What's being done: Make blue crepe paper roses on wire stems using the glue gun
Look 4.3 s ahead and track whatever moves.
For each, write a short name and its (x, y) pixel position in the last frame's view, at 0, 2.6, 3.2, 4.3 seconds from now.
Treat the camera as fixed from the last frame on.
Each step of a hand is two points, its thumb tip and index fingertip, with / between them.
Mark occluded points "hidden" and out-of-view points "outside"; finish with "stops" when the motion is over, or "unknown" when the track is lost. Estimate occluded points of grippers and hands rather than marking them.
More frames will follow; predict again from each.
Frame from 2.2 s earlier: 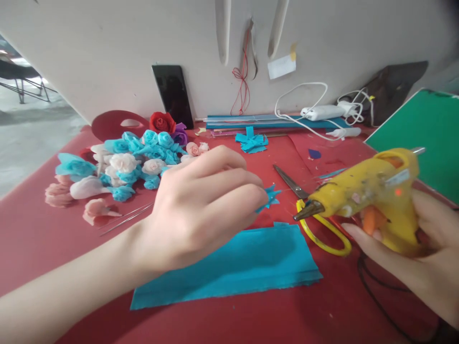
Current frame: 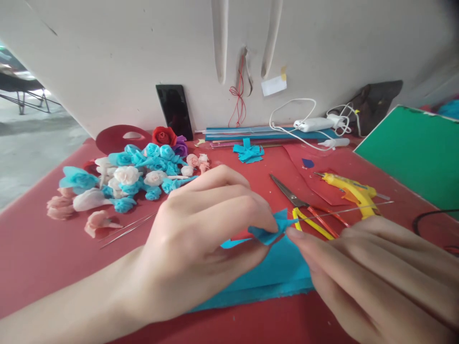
blue crepe paper rose on wire stem: (273, 227) (276, 246) (274, 246) (277, 249)
left hand: (265, 217)/(271, 235) (266, 229)/(280, 251) (265, 235)/(284, 255) (274, 245)/(282, 257)

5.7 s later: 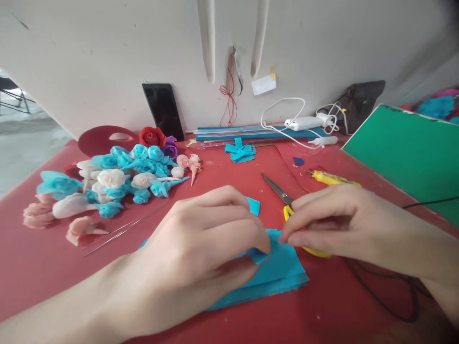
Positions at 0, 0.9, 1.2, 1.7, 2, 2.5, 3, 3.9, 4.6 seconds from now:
right hand: (284, 245)/(284, 252) (295, 210)/(293, 223) (283, 227)/(279, 233) (317, 185)/(330, 205) (308, 193)/(314, 209) (282, 248)/(284, 252) (315, 183)/(336, 212) (299, 247)/(282, 229) (291, 211)/(290, 221)

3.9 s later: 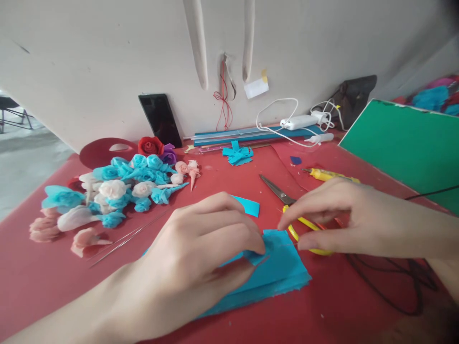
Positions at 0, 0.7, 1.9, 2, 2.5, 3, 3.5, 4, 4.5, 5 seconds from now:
blue crepe paper rose on wire stem: (255, 256) (257, 261) (259, 253) (259, 252) (261, 244) (262, 240) (264, 236) (268, 256) (257, 242) (256, 246)
left hand: (255, 244)/(266, 257) (256, 250)/(264, 266) (265, 245)/(265, 257) (263, 242)/(264, 254) (262, 244)/(265, 245) (276, 252)/(268, 220) (273, 248)/(266, 231) (246, 257)/(277, 253) (253, 246)/(268, 241) (273, 258)/(278, 245)
right hand: (296, 246)/(279, 230) (284, 212)/(283, 222) (279, 264)/(276, 251) (279, 264)/(280, 258) (289, 247)/(297, 262) (284, 242)/(295, 254) (282, 238)/(291, 248) (289, 243)/(292, 243) (286, 239)/(296, 247) (278, 244)/(276, 252)

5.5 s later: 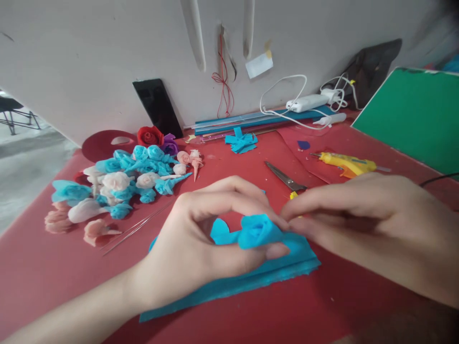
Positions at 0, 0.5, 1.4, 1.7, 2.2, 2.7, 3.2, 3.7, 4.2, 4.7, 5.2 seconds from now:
blue crepe paper rose on wire stem: (258, 232) (246, 201) (258, 211) (258, 200) (237, 172) (239, 158) (235, 164) (239, 164) (243, 158) (242, 166) (242, 154)
left hand: (285, 251)/(294, 241) (273, 218)/(269, 217) (280, 241)/(295, 213) (284, 237)/(291, 217) (258, 197)/(252, 212) (267, 208)/(272, 218) (258, 193)/(257, 200) (263, 203)/(265, 209) (268, 215)/(267, 197) (254, 192)/(255, 206) (263, 203)/(269, 217)
right hand: (290, 221)/(281, 229) (300, 163)/(284, 167) (280, 229)/(282, 237) (275, 224)/(290, 238) (261, 220)/(269, 234) (261, 217)/(263, 232) (254, 220)/(263, 238) (258, 227)/(265, 246) (256, 218)/(261, 238) (259, 225)/(263, 244) (259, 210)/(256, 213)

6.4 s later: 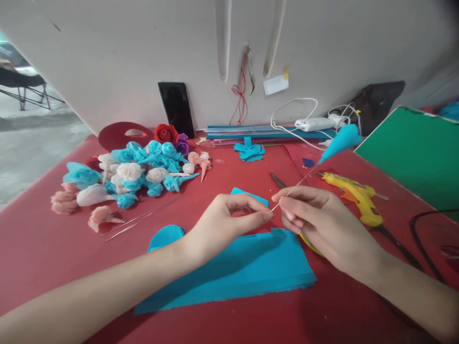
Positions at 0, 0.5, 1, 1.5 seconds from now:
blue crepe paper rose on wire stem: (341, 141) (332, 135) (290, 146) (280, 156)
left hand: (273, 215)/(274, 226) (272, 213)/(268, 221) (243, 176)/(235, 201) (267, 208)/(273, 204)
right hand: (284, 194)/(279, 202) (311, 159)/(307, 170) (303, 171)/(317, 204) (289, 191)/(296, 222)

